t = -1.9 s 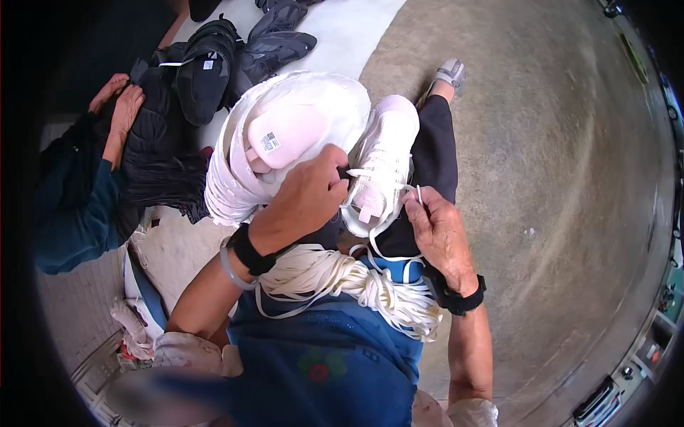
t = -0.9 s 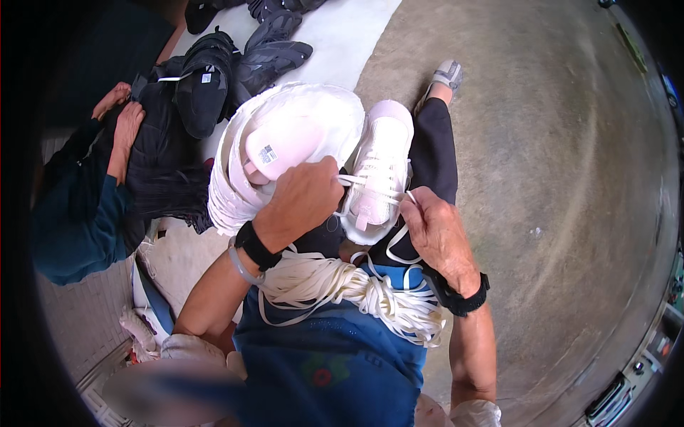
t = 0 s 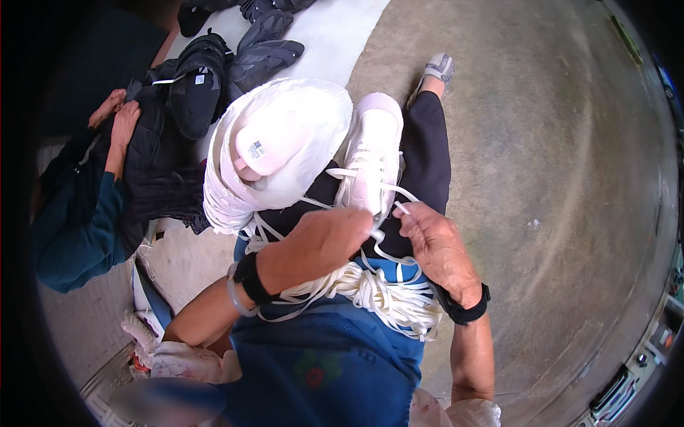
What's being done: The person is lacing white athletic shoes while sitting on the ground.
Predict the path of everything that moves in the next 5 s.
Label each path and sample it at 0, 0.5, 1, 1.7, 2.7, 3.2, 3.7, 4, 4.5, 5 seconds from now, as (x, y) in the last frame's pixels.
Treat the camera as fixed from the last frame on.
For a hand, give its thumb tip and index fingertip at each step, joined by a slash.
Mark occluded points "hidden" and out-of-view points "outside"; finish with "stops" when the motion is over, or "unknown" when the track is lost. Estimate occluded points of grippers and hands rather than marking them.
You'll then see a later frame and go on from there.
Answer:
white flat shoelace: (381, 189) (362, 182) (362, 183) (378, 182) (379, 173) (376, 172) (376, 181) (377, 187) (359, 208) (365, 184)
left hand: (360, 238)/(356, 233) (307, 300)/(289, 293) (225, 273)/(235, 283) (376, 193)/(377, 186) (382, 193)/(378, 184) (382, 196)/(377, 188) (332, 230)/(332, 227) (374, 167)/(361, 159) (383, 164)/(361, 154) (347, 202)/(334, 210)
right hand: (406, 215)/(398, 211) (407, 212)/(405, 207) (401, 220)/(399, 213) (404, 202)/(404, 195) (399, 190)/(399, 177) (387, 195)/(395, 177) (362, 224)/(351, 199) (351, 225)/(345, 210) (259, 384)/(254, 381) (391, 205)/(398, 201)

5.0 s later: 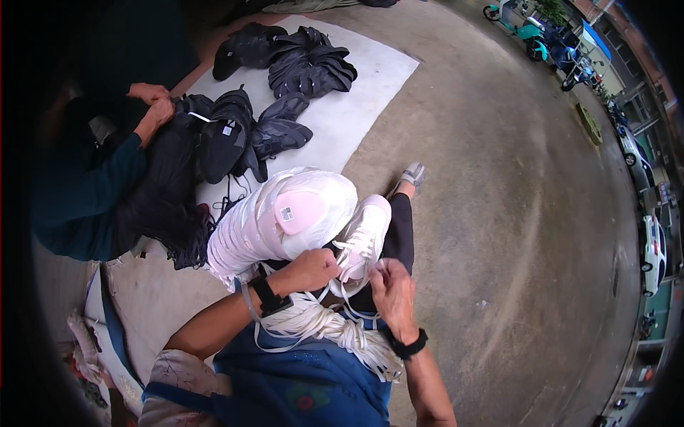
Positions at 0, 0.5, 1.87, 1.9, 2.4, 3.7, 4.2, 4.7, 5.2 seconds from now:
left hand: (339, 267)/(327, 272) (351, 281)/(349, 289) (355, 268)/(345, 281) (355, 267)/(345, 280) (345, 283)/(343, 299) (321, 264)/(316, 273) (320, 263)/(313, 272) (331, 272)/(324, 274) (330, 269)/(323, 279)
right hand: (374, 271)/(379, 270) (368, 262)/(373, 259) (389, 263)/(388, 257) (389, 263)/(387, 257) (377, 261)/(382, 256) (376, 265)/(373, 259) (375, 268)/(373, 266) (372, 257)/(374, 260) (376, 261)/(371, 264)

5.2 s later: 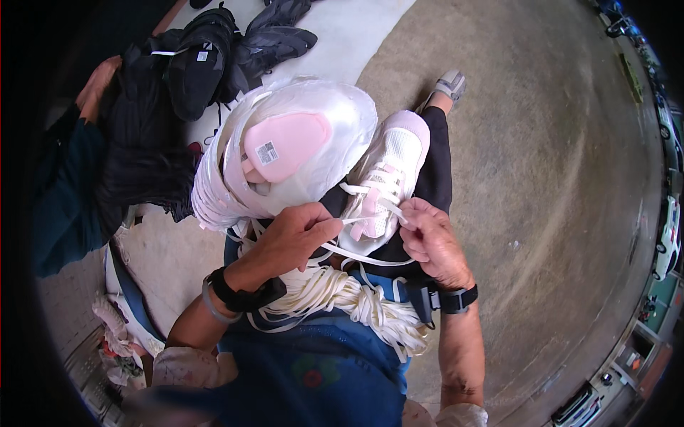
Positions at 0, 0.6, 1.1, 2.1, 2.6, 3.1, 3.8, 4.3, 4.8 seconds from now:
left hand: (338, 225)/(330, 237) (339, 221)/(337, 223) (362, 202)/(348, 194) (357, 207)/(353, 197) (363, 204)/(352, 199) (359, 206)/(352, 197) (344, 229)/(339, 234) (358, 221)/(347, 227) (345, 242)/(335, 251)
right hand: (406, 211)/(399, 214) (420, 211)/(424, 211) (414, 206)/(418, 210) unknown

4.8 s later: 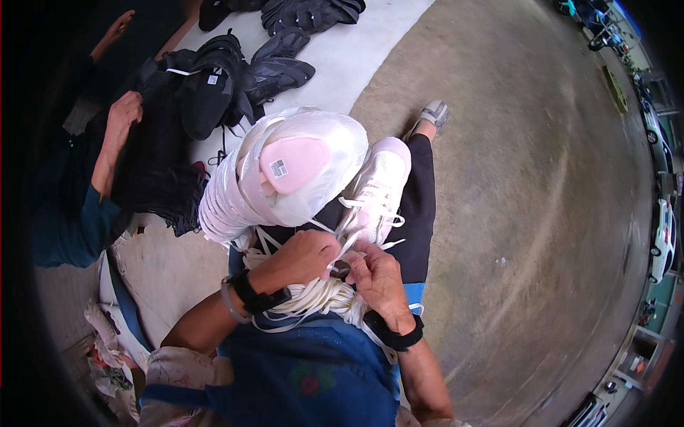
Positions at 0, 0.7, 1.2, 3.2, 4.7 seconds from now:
left hand: (339, 250)/(330, 260) (348, 241)/(344, 244) (329, 261)/(328, 258) (361, 257)/(359, 269) (288, 254)/(288, 258)
right hand: (352, 256)/(353, 248) (362, 256)/(357, 248) (344, 254)/(336, 256) (285, 314)/(286, 302) (398, 237)/(394, 251)

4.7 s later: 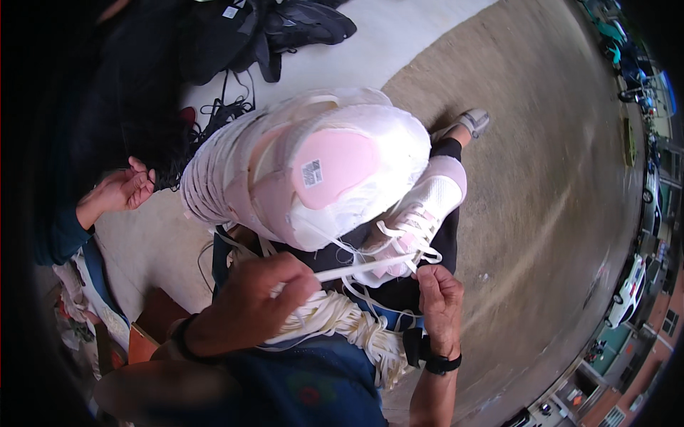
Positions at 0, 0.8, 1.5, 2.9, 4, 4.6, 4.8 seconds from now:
white flat shoelace: (401, 254) (407, 254) (392, 237) (398, 241) (396, 232) (397, 238) (398, 238)
left hand: (309, 287)/(306, 287) (223, 256)/(251, 271) (282, 223)/(301, 240) (365, 233)/(360, 227) (363, 225)/(355, 224) (367, 240)/(364, 233) (366, 236)/(365, 234)
right hand: (424, 267)/(414, 279) (434, 274)/(425, 281) (453, 272)/(443, 268) (414, 269)/(415, 263) (373, 241)/(379, 245) (383, 246)/(386, 243) (384, 248)/(385, 240)

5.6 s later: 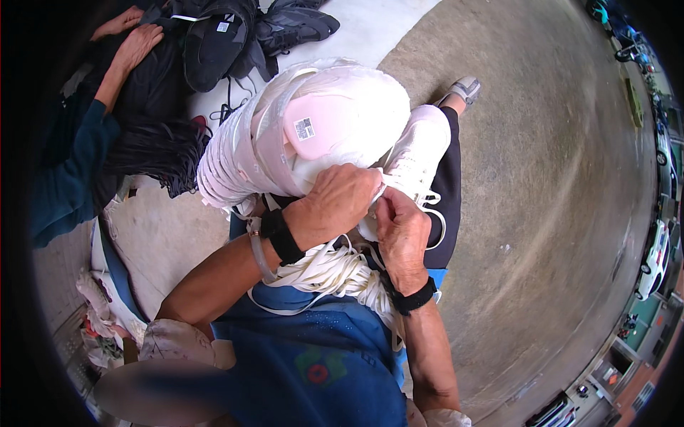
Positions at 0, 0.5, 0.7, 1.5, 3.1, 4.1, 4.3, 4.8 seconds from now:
left hand: (373, 187)/(365, 189) (379, 170)/(379, 164) (376, 185)/(374, 178) (399, 213)/(397, 212) (357, 196)/(353, 199) (368, 195)/(364, 182) (373, 196)/(370, 179) (374, 194)/(372, 175)
right hand: (384, 202)/(383, 195) (430, 198)/(430, 198) (433, 201)/(432, 201) (423, 225)/(422, 219) (402, 222)/(430, 209) (413, 183)/(423, 195) (416, 187)/(422, 196) (426, 133)/(428, 139)

